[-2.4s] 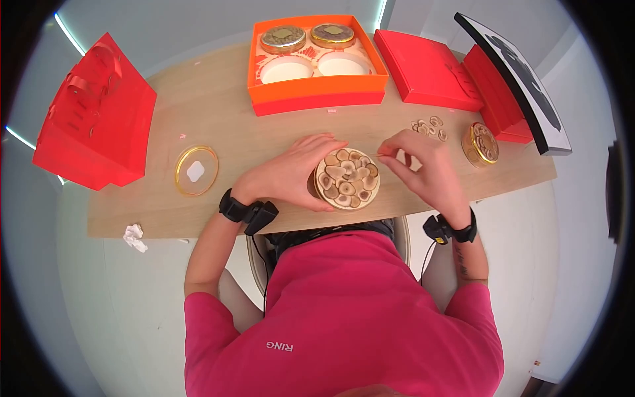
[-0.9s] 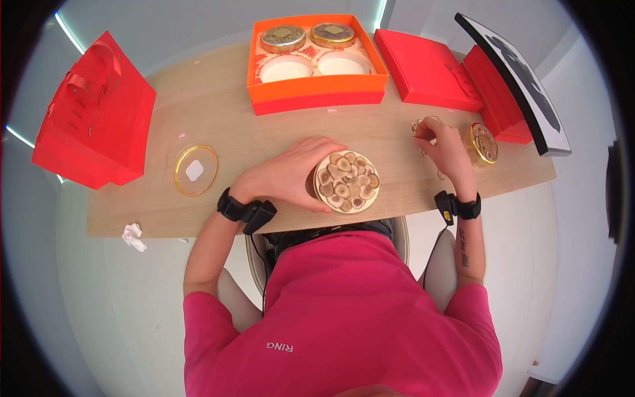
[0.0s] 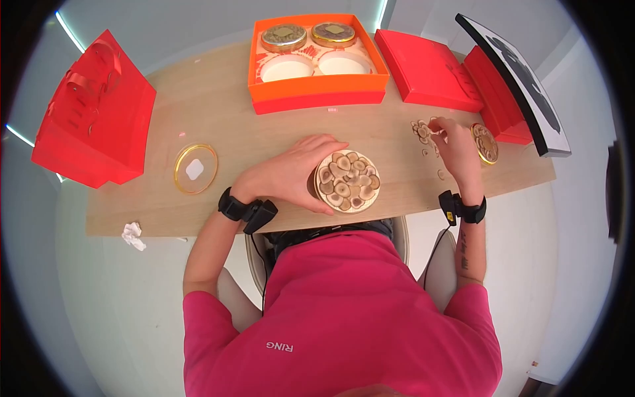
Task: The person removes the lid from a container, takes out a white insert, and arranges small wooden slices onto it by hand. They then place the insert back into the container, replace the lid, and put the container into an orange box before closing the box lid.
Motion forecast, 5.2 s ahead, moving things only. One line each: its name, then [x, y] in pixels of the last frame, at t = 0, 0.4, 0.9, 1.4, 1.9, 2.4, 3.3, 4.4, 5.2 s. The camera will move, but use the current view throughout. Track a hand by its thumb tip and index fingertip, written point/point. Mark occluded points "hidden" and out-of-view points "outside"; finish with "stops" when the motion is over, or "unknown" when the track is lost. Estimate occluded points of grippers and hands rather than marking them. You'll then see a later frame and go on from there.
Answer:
tan wooden slice: hidden [425, 132] [408, 136] [363, 167] [343, 175] [339, 176] [339, 176] hidden hidden
small wooden slice: hidden hidden hidden hidden hidden [436, 138] [363, 181] [365, 182] hidden
left hand: [325, 209]/[346, 147] [325, 208]/[346, 145] [325, 209]/[345, 144] [325, 209]/[343, 146] [325, 209]/[343, 146] [328, 209]/[346, 145] [324, 204]/[347, 143] [353, 218]/[377, 151] [351, 213]/[374, 156]
right hand: [435, 133]/[432, 126] [426, 138]/[424, 127] [412, 138]/[413, 131] [370, 163]/[369, 156] [353, 170]/[352, 163] [435, 139]/[435, 132] [373, 179]/[371, 176] [430, 159]/[429, 150] [447, 177]/[448, 167]

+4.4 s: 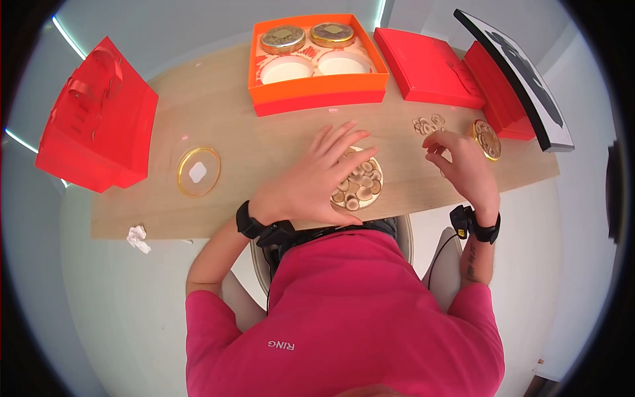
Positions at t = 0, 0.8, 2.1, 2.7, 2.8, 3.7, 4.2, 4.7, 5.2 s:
round white insert topped with slices: [351, 178] [353, 177] [343, 174] stops
small wooden slice: hidden [445, 171] [360, 188] hidden hidden hidden hidden hidden hidden
small wooden slice: hidden hidden [435, 156] [435, 156] [435, 156] [367, 180] [360, 184] hidden hidden
left hand: [355, 218]/[377, 150] [353, 212]/[374, 155] [336, 208]/[355, 138] [333, 208]/[357, 141] [333, 208]/[356, 138] [328, 209]/[339, 137] [327, 207]/[340, 138] stops
right hand: [432, 157]/[431, 147] [450, 175]/[451, 165] [367, 192]/[366, 184] [446, 153]/[447, 145] [444, 156]/[444, 146] [376, 179]/[375, 172] [383, 158]/[382, 152] [448, 146]/[449, 140] [445, 140]/[448, 133]

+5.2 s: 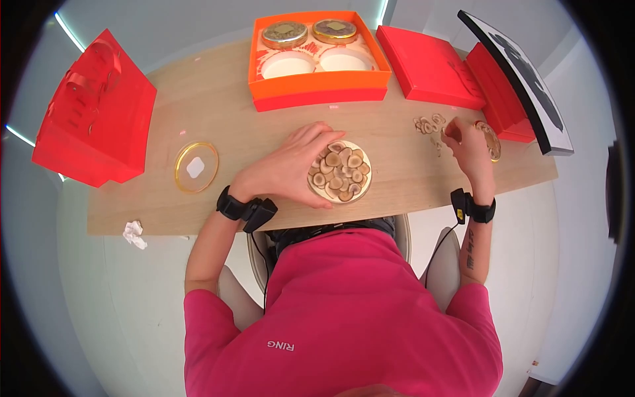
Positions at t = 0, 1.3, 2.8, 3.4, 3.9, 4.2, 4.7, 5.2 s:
round wooden slice: hidden [429, 129] [341, 178] stops
small wooden slice: hidden hidden hidden [438, 144] [424, 143] [402, 144] [355, 156] [356, 157]
left hand: [323, 202]/[342, 136] [337, 161]/[335, 125] [322, 203]/[349, 137] [322, 206]/[350, 137] [320, 203]/[348, 142] [322, 204]/[350, 143] [324, 208]/[350, 144] [324, 209]/[353, 145]
right hand: [446, 140]/[449, 133] [431, 132]/[429, 123] [447, 140]/[449, 133] [440, 146]/[444, 142] [426, 144]/[431, 138] [404, 149]/[404, 139] [362, 155]/[361, 148] [449, 140]/[449, 135]

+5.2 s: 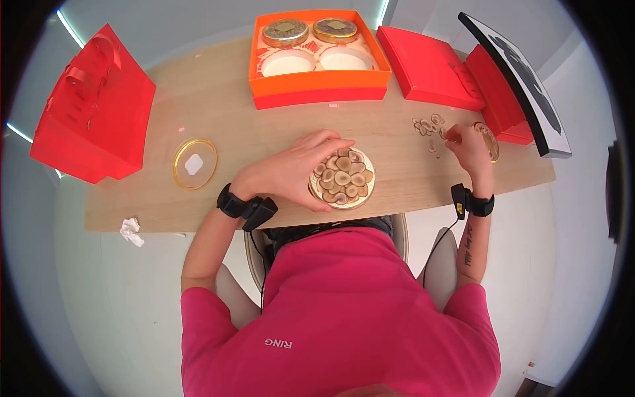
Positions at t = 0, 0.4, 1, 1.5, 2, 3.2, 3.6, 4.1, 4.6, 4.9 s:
small wooden slice: [432, 148] [432, 149] [427, 151] [412, 142] [346, 145] hidden hidden hidden hidden hidden
bunch of loose wooden slices: [429, 126] [429, 126] [429, 126] [429, 126] [429, 126] [424, 127] [407, 155] stops
left hand: [323, 207]/[353, 144] [321, 206]/[354, 142] [324, 210]/[346, 140] [324, 209]/[340, 141] [324, 209]/[338, 142] [324, 207]/[350, 141] stops
right hand: [448, 140]/[447, 136] [436, 151]/[437, 146] [435, 152]/[438, 146] [417, 143]/[420, 139] [356, 143]/[352, 137] [433, 134]/[425, 115] [436, 148]/[423, 128] [445, 154]/[436, 142] [449, 158]/[439, 147] [436, 144]/[422, 125]

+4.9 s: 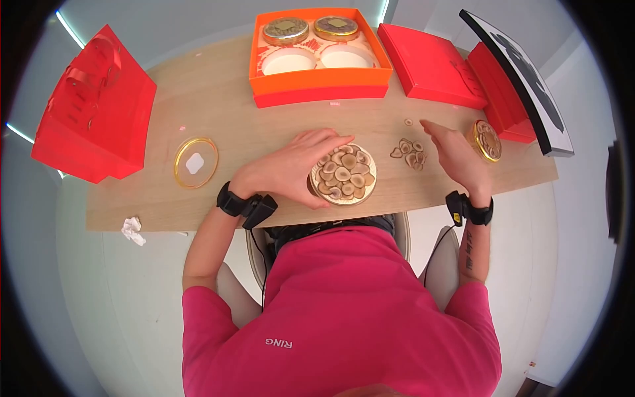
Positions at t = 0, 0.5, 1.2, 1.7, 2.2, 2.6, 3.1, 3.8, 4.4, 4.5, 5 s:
small wooden slice: [408, 122] [409, 133] [398, 130] [372, 160] [372, 183] [366, 185] [366, 185] [366, 185] hidden hidden hidden
oval wooden slice: hidden hidden hidden hidden hidden hidden [411, 160] [375, 172] [357, 179] [354, 181] [358, 168]
left hand: [322, 204]/[352, 140] [323, 204]/[352, 134] [322, 206]/[340, 134] [321, 205]/[341, 140] [322, 206]/[341, 140] unknown
right hand: [438, 142]/[424, 123] [420, 146]/[413, 133] [404, 131]/[407, 128] [383, 160]/[383, 154] [383, 178]/[381, 175] [390, 170]/[390, 165] [416, 164]/[415, 153] [391, 175]/[387, 166] [378, 181]/[371, 177] [375, 183]/[368, 179] [382, 175]/[370, 169]

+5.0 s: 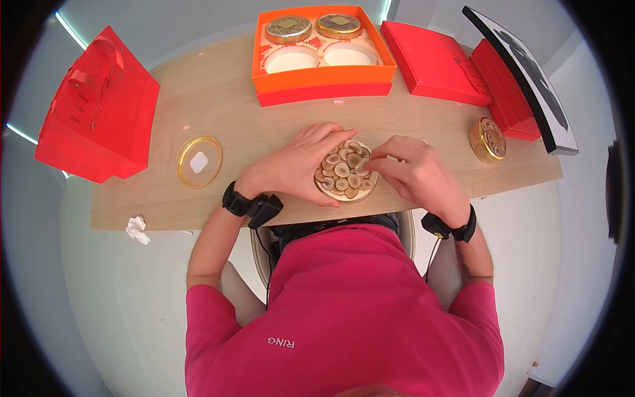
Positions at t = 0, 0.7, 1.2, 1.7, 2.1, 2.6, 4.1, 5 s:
pale wooden slice: hidden hidden hidden hidden hidden [402, 145] [392, 140] [364, 162]
left hand: [331, 203]/[355, 132] [331, 203]/[355, 132] [330, 203]/[356, 133] [330, 200]/[355, 130] [332, 200]/[354, 130] [331, 203]/[357, 131] [339, 193]/[351, 153] [335, 166]/[351, 128]
right hand: [386, 174]/[374, 167] [384, 172]/[377, 167] [412, 150]/[405, 140] [415, 147]/[412, 139] [411, 144]/[407, 139] [406, 148]/[406, 141] [396, 140]/[399, 135] [375, 158]/[373, 150]

